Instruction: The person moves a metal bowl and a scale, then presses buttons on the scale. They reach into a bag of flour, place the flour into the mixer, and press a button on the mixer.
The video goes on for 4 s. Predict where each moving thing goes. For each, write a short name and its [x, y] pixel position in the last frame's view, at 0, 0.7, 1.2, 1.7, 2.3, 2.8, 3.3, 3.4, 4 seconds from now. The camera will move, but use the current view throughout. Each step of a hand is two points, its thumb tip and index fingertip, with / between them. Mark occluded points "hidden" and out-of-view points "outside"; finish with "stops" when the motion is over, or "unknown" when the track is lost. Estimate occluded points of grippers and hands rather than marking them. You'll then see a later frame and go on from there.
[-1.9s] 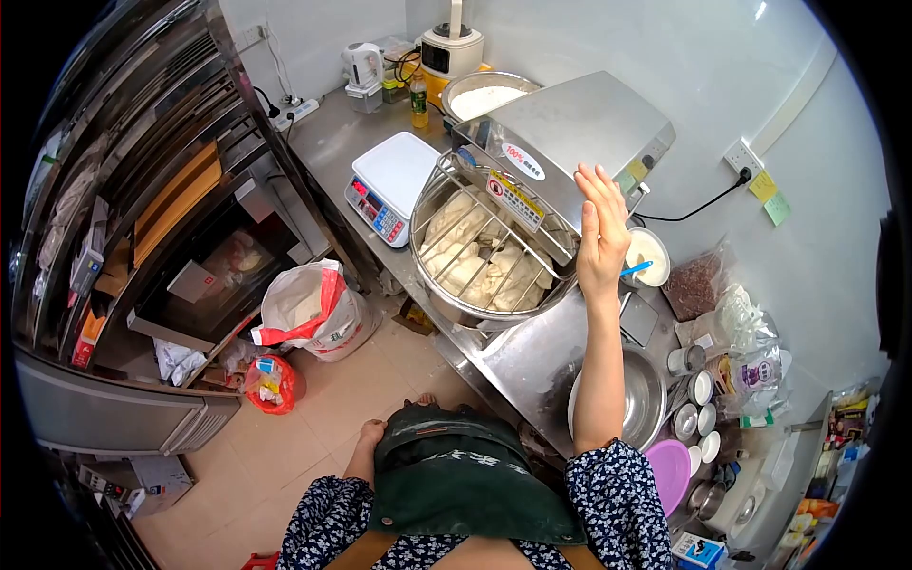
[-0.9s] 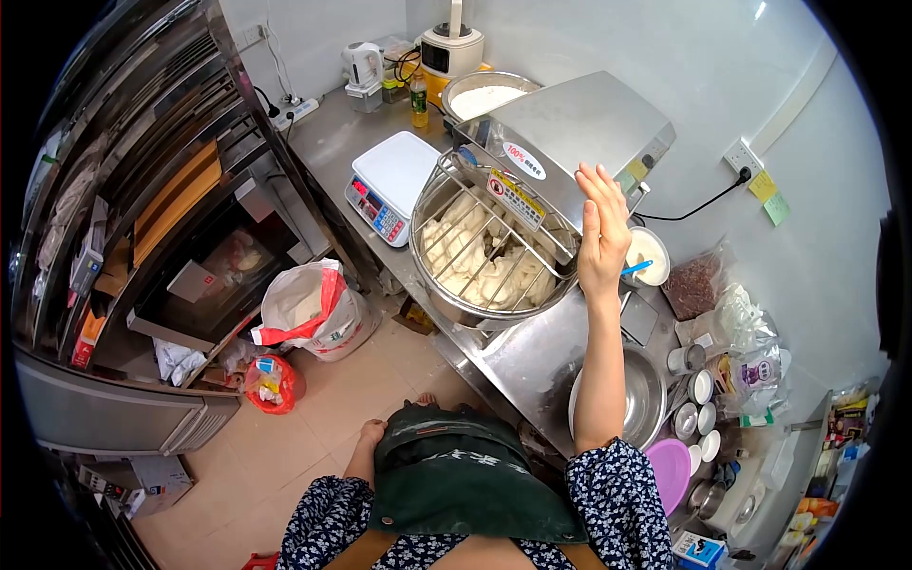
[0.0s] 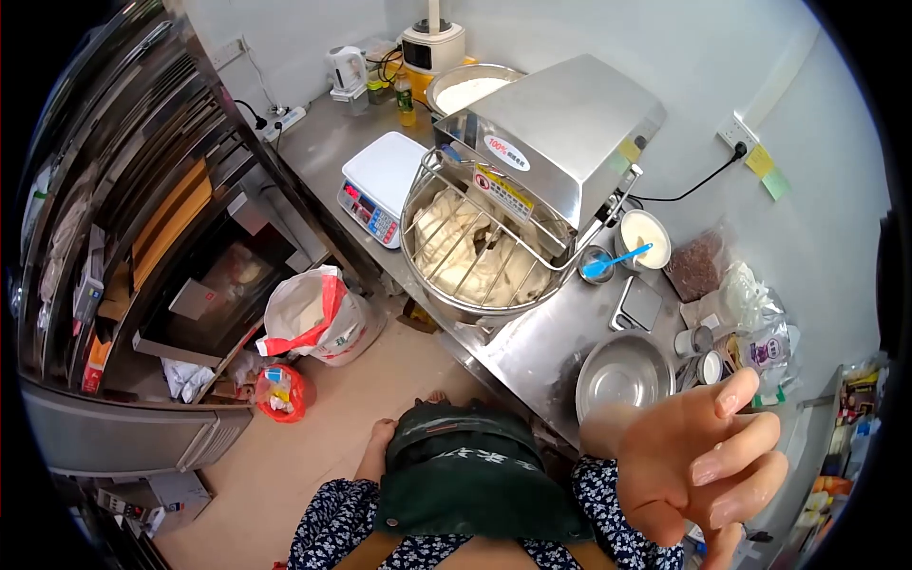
right hand: [668, 541]/outside [659, 558]/outside [553, 113]/[552, 98] [527, 112]/[532, 110] stops

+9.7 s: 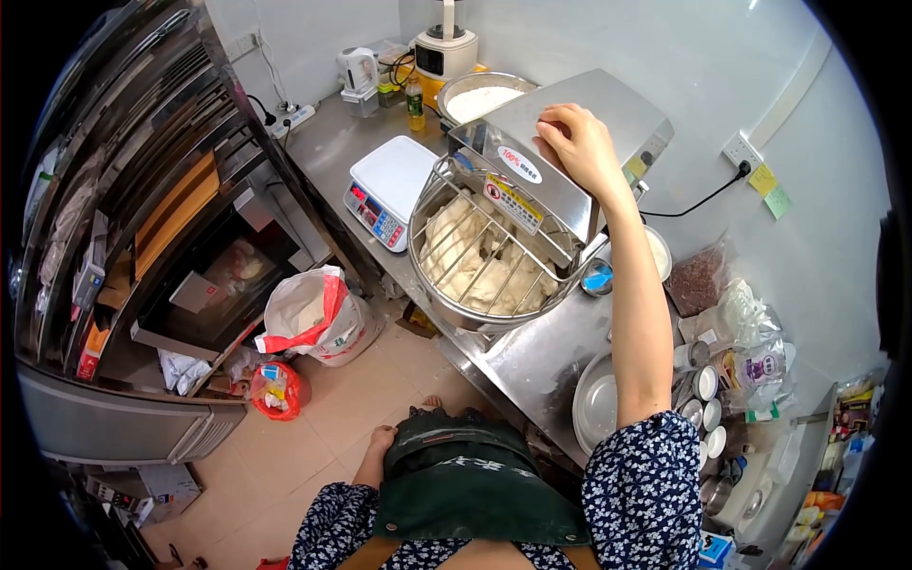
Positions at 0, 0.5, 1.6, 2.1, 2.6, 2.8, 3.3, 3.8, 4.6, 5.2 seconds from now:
left hand: [397, 428]/[394, 429] [397, 429]/[393, 430] [397, 428]/[393, 429] [396, 428]/[393, 429] [395, 429]/[392, 429] [395, 428]/[392, 429] [396, 428]/[393, 429] [396, 428]/[393, 430] [389, 426]/[388, 433] [401, 402]/[400, 408]

